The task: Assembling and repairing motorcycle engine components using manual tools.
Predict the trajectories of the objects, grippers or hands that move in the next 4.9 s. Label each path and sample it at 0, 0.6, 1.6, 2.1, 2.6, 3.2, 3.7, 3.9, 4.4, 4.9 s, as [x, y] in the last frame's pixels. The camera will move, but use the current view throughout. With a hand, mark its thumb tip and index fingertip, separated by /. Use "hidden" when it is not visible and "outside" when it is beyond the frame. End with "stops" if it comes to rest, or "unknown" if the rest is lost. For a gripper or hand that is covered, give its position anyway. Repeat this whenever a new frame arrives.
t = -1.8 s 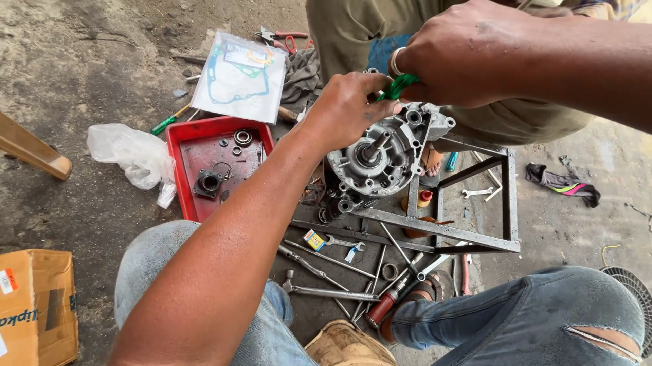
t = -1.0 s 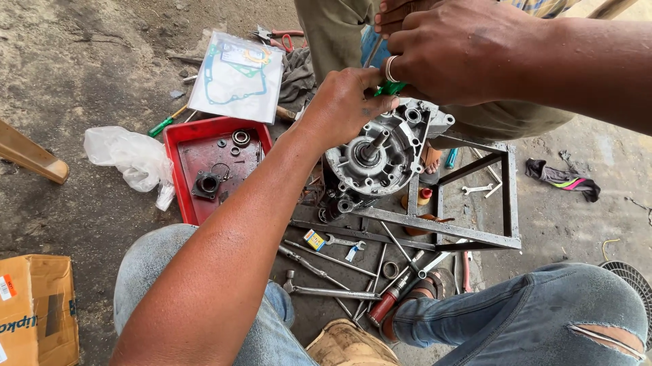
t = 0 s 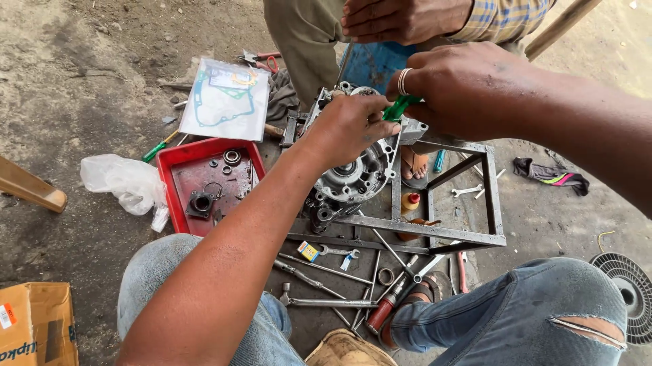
right hand: [409, 113]/[400, 96] [413, 113]/[388, 103] [401, 88]/[419, 66] [403, 94]/[428, 73] [408, 91]/[414, 69] [414, 95]/[418, 72] [419, 94]/[409, 74] [416, 91]/[411, 74] [412, 98]/[413, 76] [394, 85]/[426, 73]

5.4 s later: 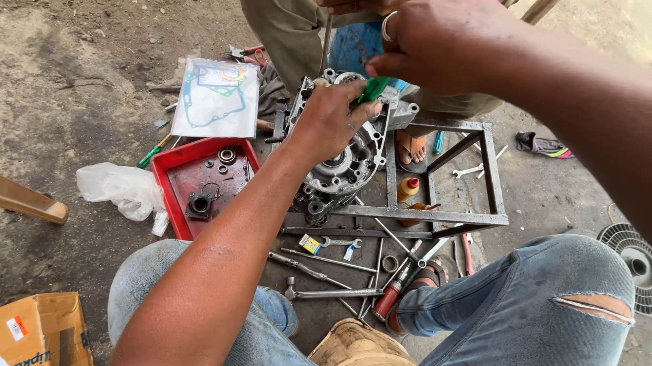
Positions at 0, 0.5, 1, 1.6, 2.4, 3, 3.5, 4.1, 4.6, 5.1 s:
left hand: [385, 104]/[370, 104] [383, 103]/[377, 92] [380, 107]/[366, 108] [382, 107]/[369, 107] [378, 109]/[365, 105] [380, 107]/[368, 101] [384, 108]/[373, 101] [385, 111]/[374, 101] [384, 110]/[375, 102] [378, 111]/[369, 105]
right hand: [382, 76]/[399, 53] [381, 79]/[393, 57] [389, 81]/[389, 61] [389, 77]/[384, 58] [374, 79]/[382, 54] [379, 77]/[406, 56] [377, 79]/[417, 65] [381, 80]/[403, 64] [381, 95]/[394, 66] [386, 106]/[379, 83]

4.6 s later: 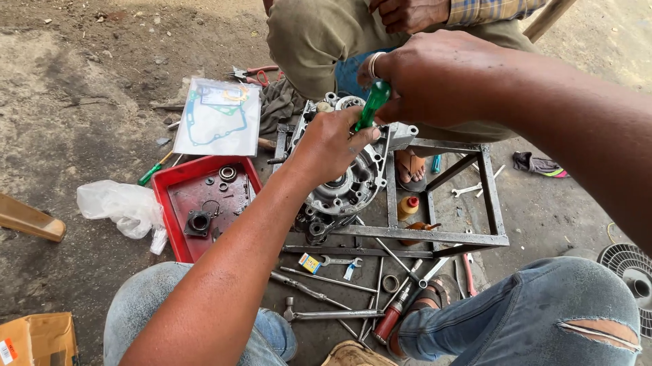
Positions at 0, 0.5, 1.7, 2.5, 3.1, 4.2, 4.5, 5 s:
green-handled screwdriver: [364, 121] [363, 123] [367, 137] [406, 125] [408, 135] [408, 141] [406, 139] [422, 125]
left hand: [380, 133]/[371, 124] [374, 134]/[366, 127] [303, 98]/[289, 84] [310, 122]/[299, 104] [322, 126]/[314, 109] [332, 127]/[328, 113] stops
right hand: [377, 119]/[390, 91] [382, 129]/[375, 107] [395, 115]/[402, 111] [410, 134]/[440, 123] [433, 139]/[435, 131] [448, 127]/[447, 123] [446, 129]/[450, 123] [455, 107]/[462, 106]

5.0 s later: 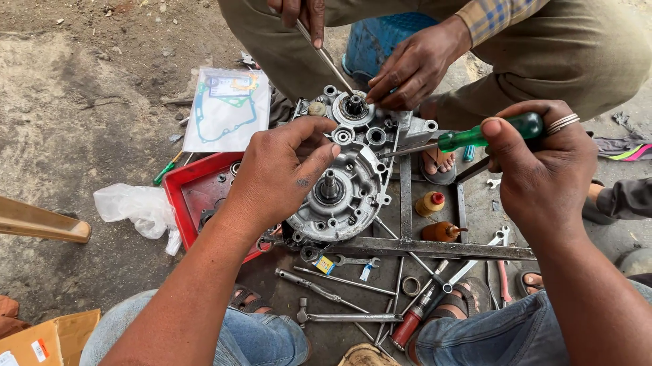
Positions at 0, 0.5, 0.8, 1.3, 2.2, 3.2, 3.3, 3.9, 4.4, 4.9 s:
green-handled screwdriver: [444, 142] [442, 139] [441, 138] [398, 128] hidden hidden hidden [434, 90] [440, 103] [407, 108]
left hand: [335, 150]/[331, 129] [339, 151]/[337, 130] [341, 151]/[339, 131] [415, 159]/[400, 89] [441, 84]/[425, 48] [430, 96]/[423, 59] [420, 111]/[415, 71] [249, 107]/[250, 92] [194, 46]/[204, 27] [274, 155]/[269, 141]
right hand: [487, 122]/[498, 118] [485, 113]/[496, 115] [479, 111]/[494, 119] [398, 80]/[421, 58] [357, 62]/[383, 1] [355, 50]/outside [361, 62]/[358, 34] [427, 20]/[447, 87] outside/[499, 61] [387, 78]/[401, 91]

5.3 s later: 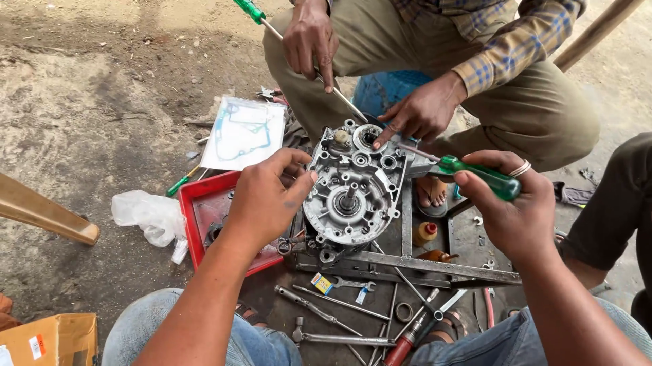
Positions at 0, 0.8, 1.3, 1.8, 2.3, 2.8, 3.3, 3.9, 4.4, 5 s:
green-handled screwdriver: [448, 165] [453, 182] [439, 153] [425, 163] [409, 187] [454, 176] [437, 168] [435, 169] [447, 171] [453, 175]
left hand: [312, 175]/[305, 162] [322, 182]/[317, 166] [323, 181]/[318, 168] [323, 180]/[318, 167] [324, 181]/[319, 166] [325, 178]/[319, 165] [322, 179]/[317, 164] [316, 175]/[311, 162] stops
right hand: [459, 176]/[466, 163] [462, 195]/[467, 183] [442, 175]/[449, 158] [428, 186]/[434, 166] [415, 204]/[418, 187] [462, 184]/[467, 177] [440, 175]/[444, 165] [441, 179]/[449, 166] [461, 181]/[473, 173] [469, 182]/[489, 178]

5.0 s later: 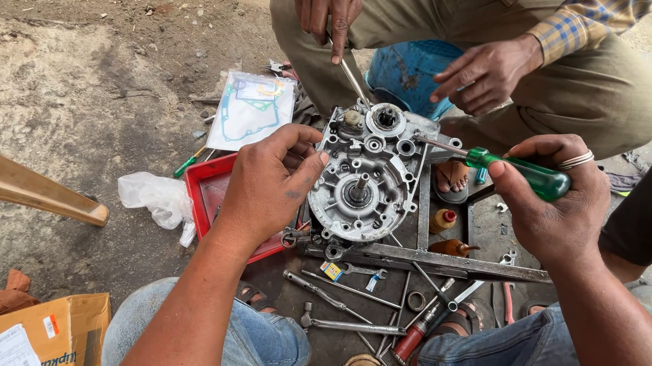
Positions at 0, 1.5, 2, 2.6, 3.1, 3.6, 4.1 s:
green-handled screwdriver: [477, 158] [469, 179] [461, 181] [459, 177] [452, 184] [442, 189] [469, 165]
left hand: [323, 157]/[318, 141] [323, 152]/[313, 137] [330, 156]/[318, 140] [337, 160]/[326, 137] [336, 161]/[328, 128] [334, 161]/[327, 127] [343, 146]/[328, 113]
right hand: [495, 165]/[519, 161] [469, 188]/[472, 171] [462, 186]/[462, 172] [458, 181]/[457, 168] [453, 189]/[454, 171] [441, 195]/[442, 181] [469, 178]/[469, 162]

